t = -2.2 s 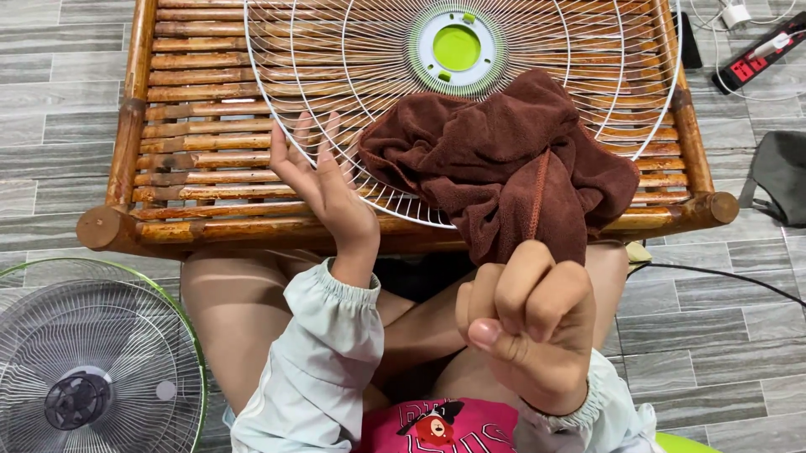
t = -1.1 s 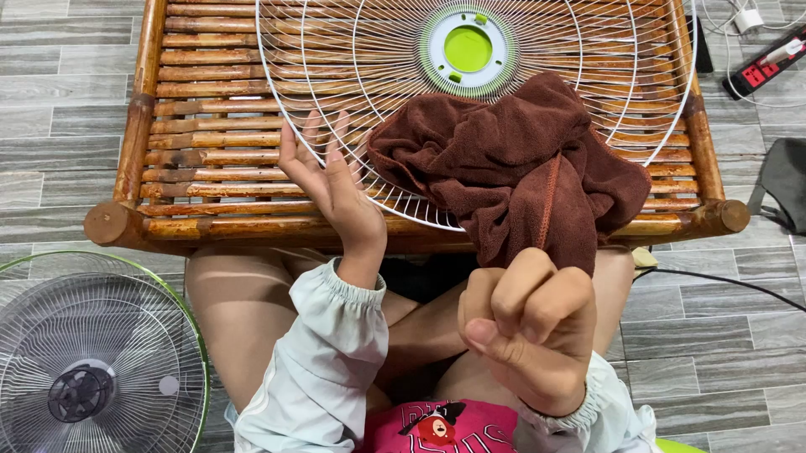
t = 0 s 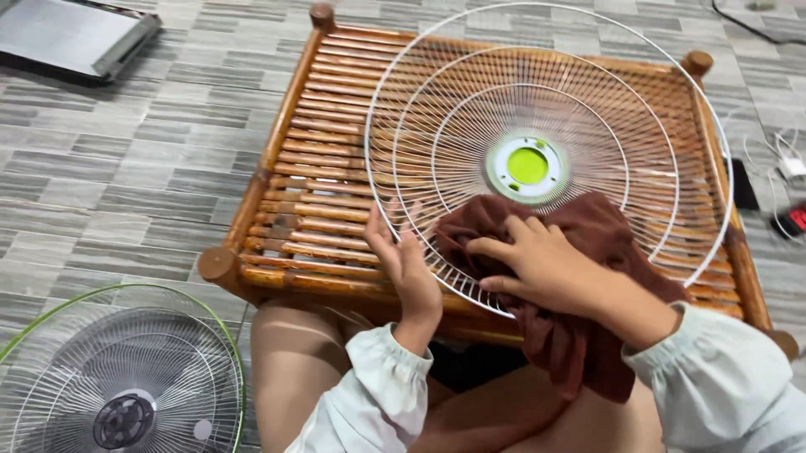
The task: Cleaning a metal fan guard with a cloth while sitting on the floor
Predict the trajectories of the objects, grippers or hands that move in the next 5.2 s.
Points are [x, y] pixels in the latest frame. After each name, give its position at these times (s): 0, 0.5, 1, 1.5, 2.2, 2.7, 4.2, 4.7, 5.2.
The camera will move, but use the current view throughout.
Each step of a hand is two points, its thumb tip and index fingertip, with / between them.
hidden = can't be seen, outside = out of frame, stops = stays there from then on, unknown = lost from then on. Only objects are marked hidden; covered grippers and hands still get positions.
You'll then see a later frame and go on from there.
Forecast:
white wire fan guard with green hub: [528, 165] [541, 172] [538, 165] [543, 175] [540, 159] [536, 152] [535, 168] [523, 160] [533, 165]
brown cloth: [569, 271] [567, 293] [561, 289] [566, 289] [572, 294] [578, 275] [509, 274] [528, 256] [517, 277]
right hand: [482, 284]/[475, 250] [467, 302]/[460, 291] [468, 300]/[454, 292] [475, 278]/[473, 256] [480, 307]/[483, 300] [494, 292]/[490, 291] [409, 231]/[410, 229] [451, 213]/[460, 204] [431, 250]/[432, 240]

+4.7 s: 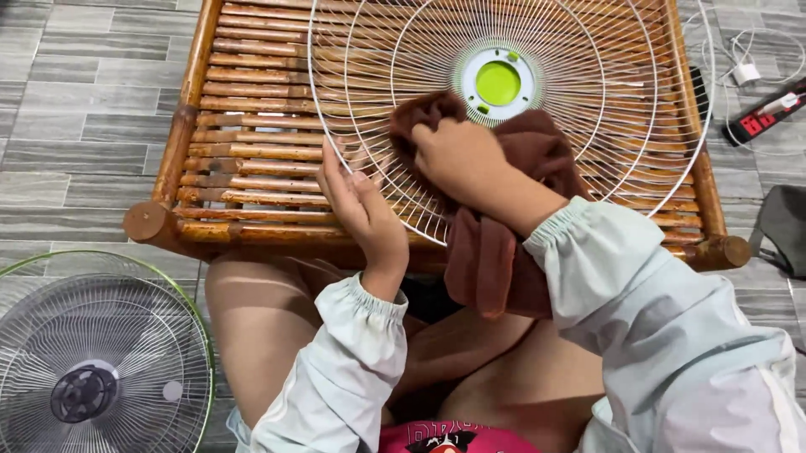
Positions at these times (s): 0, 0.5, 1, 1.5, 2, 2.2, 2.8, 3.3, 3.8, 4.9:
white wire fan guard with green hub: [497, 83] [508, 89] [503, 82] [494, 78] [483, 89] [479, 92] [483, 105] [486, 102] [493, 103] [499, 99]
brown cloth: [501, 195] [491, 218] [508, 204] [495, 199] [489, 214] [497, 216] [505, 223] [508, 225] [517, 227] [526, 221]
left hand: [360, 169]/[330, 134] [356, 171]/[332, 135] [359, 168]/[332, 136] [330, 134]/[354, 128] [332, 135]/[348, 129] [329, 140]/[344, 138] [335, 146]/[352, 138] [335, 147]/[352, 139] [347, 160]/[334, 132] [395, 199]/[361, 178]
right hand: [420, 153]/[429, 143] [400, 194]/[401, 183] [415, 180]/[417, 170] [403, 197]/[394, 185] [398, 185]/[410, 196] [411, 191]/[411, 197] [413, 198]/[413, 200] [415, 201]/[417, 206] [453, 238]/[438, 213] [461, 250]/[445, 220]

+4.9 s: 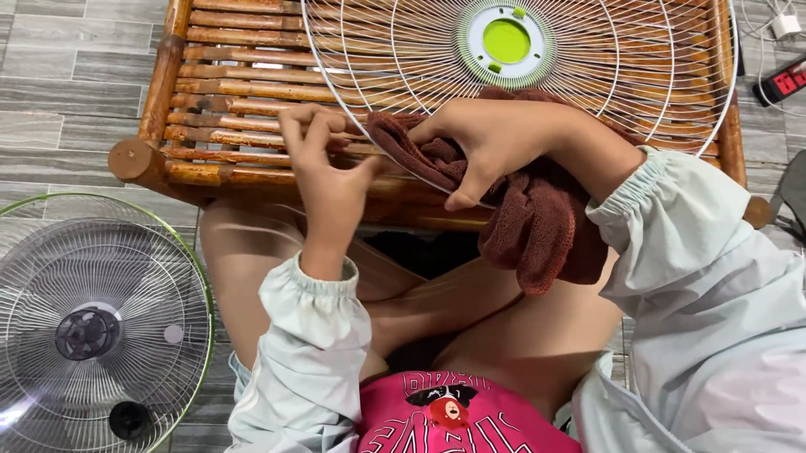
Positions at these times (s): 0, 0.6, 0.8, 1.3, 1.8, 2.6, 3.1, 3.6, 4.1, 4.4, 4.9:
white wire fan guard with green hub: [506, 40] [502, 44] [507, 36] [516, 41] [518, 48] [493, 31] [477, 18] [497, 15] [504, 38] [494, 31] [509, 35]
brown cloth: [529, 179] [505, 184] [512, 168] [541, 182] [542, 196] [544, 167] [547, 139] [552, 153] [564, 183] [565, 154] [577, 166]
left hand: [392, 155]/[355, 130] [365, 119]/[325, 72] [379, 137]/[354, 97] [369, 112]/[351, 141] [361, 127]/[336, 152] [338, 100]/[308, 117] [337, 120]/[316, 142] [342, 106]/[325, 137] [344, 119]/[325, 143] [342, 108]/[325, 146] [337, 112]/[327, 115]
right hand: [460, 209]/[444, 177] [399, 169]/[411, 170] [427, 150]/[424, 128] [451, 188]/[458, 178] [449, 225]/[402, 171] [456, 214]/[434, 191] [435, 143]/[443, 135] [442, 156]/[441, 145] [452, 208]/[459, 209] [455, 162]/[466, 158] [472, 180]/[476, 174]

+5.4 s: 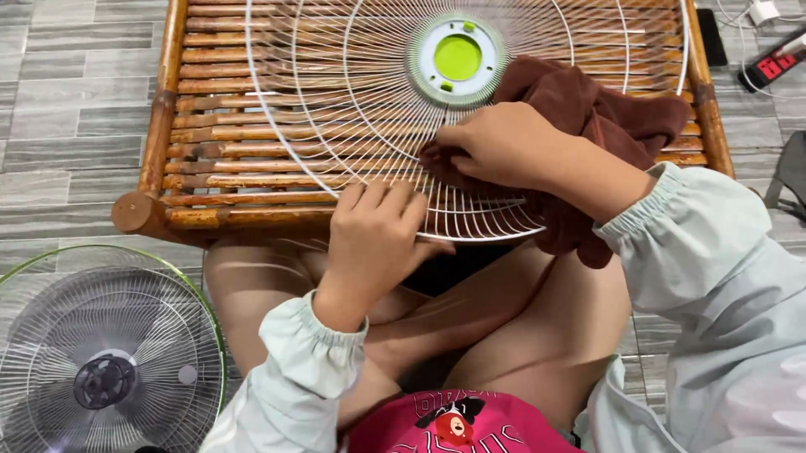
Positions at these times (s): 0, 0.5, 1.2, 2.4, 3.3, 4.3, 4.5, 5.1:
white wire fan guard with green hub: [457, 58] [435, 53] [457, 51] [427, 35] [417, 26] [416, 23] [424, 28] [419, 19]
brown cloth: [567, 141] [566, 136] [579, 141] [571, 116] [556, 118] [561, 110] [576, 111] [561, 118]
left hand: [458, 241]/[418, 206] [452, 220]/[426, 203] [421, 193]/[410, 211] [406, 182]/[383, 181] [372, 157]/[350, 171] [371, 158]/[350, 171] [378, 165]/[355, 175] [443, 171]/[450, 166]
right hand: [460, 161]/[455, 148] [483, 199]/[478, 186] [470, 166]/[477, 152] [487, 151]/[495, 137] [483, 178]/[476, 176] [495, 168]/[497, 153] [513, 162]/[521, 147] [468, 117]/[474, 106]

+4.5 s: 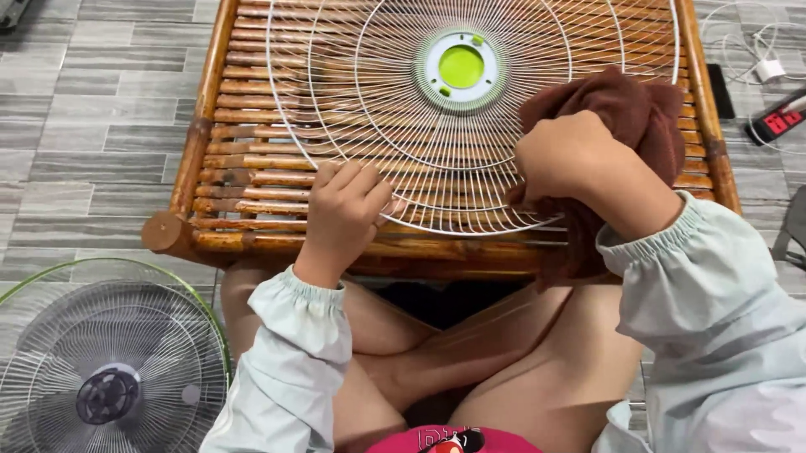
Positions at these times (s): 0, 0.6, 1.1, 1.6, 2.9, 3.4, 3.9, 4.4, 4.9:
white wire fan guard with green hub: [461, 67] [455, 57] [477, 62] [474, 57] [465, 72] [465, 77] [463, 77] [459, 79] [465, 80]
brown cloth: [598, 151] [583, 156] [594, 172] [590, 167] [593, 172] [593, 172] [602, 166] [600, 169] [607, 176]
left hand: [406, 190]/[382, 198] [466, 200]/[473, 195] [456, 203]/[467, 195] [466, 210]/[466, 190] [468, 235]/[466, 200] [468, 229]/[468, 209] [470, 235]/[467, 208] [472, 238]/[468, 211] [474, 242]/[468, 212]
right hand: [533, 195]/[542, 180] [491, 148]/[497, 139] [501, 193]/[500, 185] [508, 218]/[508, 217] [514, 191]/[519, 181] [510, 176]/[521, 174] [524, 164]/[529, 161] [530, 180]/[536, 175] [551, 195]/[557, 187]

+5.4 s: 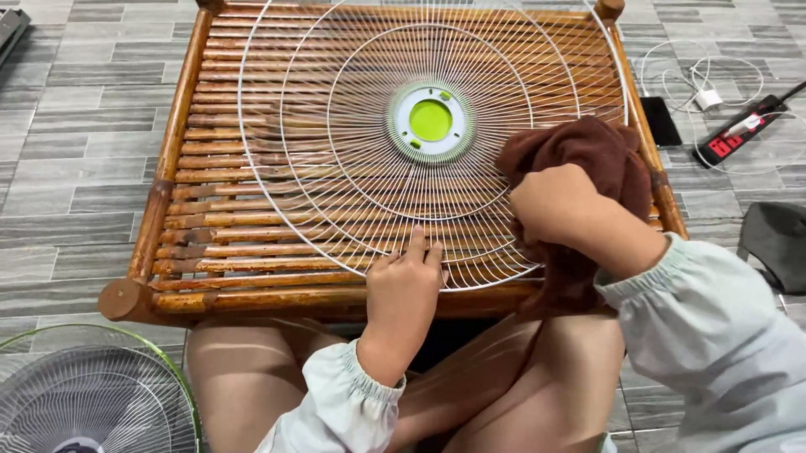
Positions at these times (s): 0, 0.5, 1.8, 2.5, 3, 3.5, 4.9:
brown cloth: [579, 199] [576, 196] [576, 197] [578, 191] [538, 221] [526, 236] [508, 253]
left hand: [443, 272]/[438, 243] [440, 272]/[436, 240] [439, 273]/[436, 243] [431, 272]/[432, 246] [367, 248]/[383, 246] [415, 246]/[417, 228] [401, 251]/[371, 231]
right hand: [534, 225]/[536, 217] [524, 229]/[530, 215] [526, 223]/[530, 211] [513, 196]/[520, 193] [467, 215]/[466, 210] [457, 255]/[460, 252] [397, 272]/[393, 272]

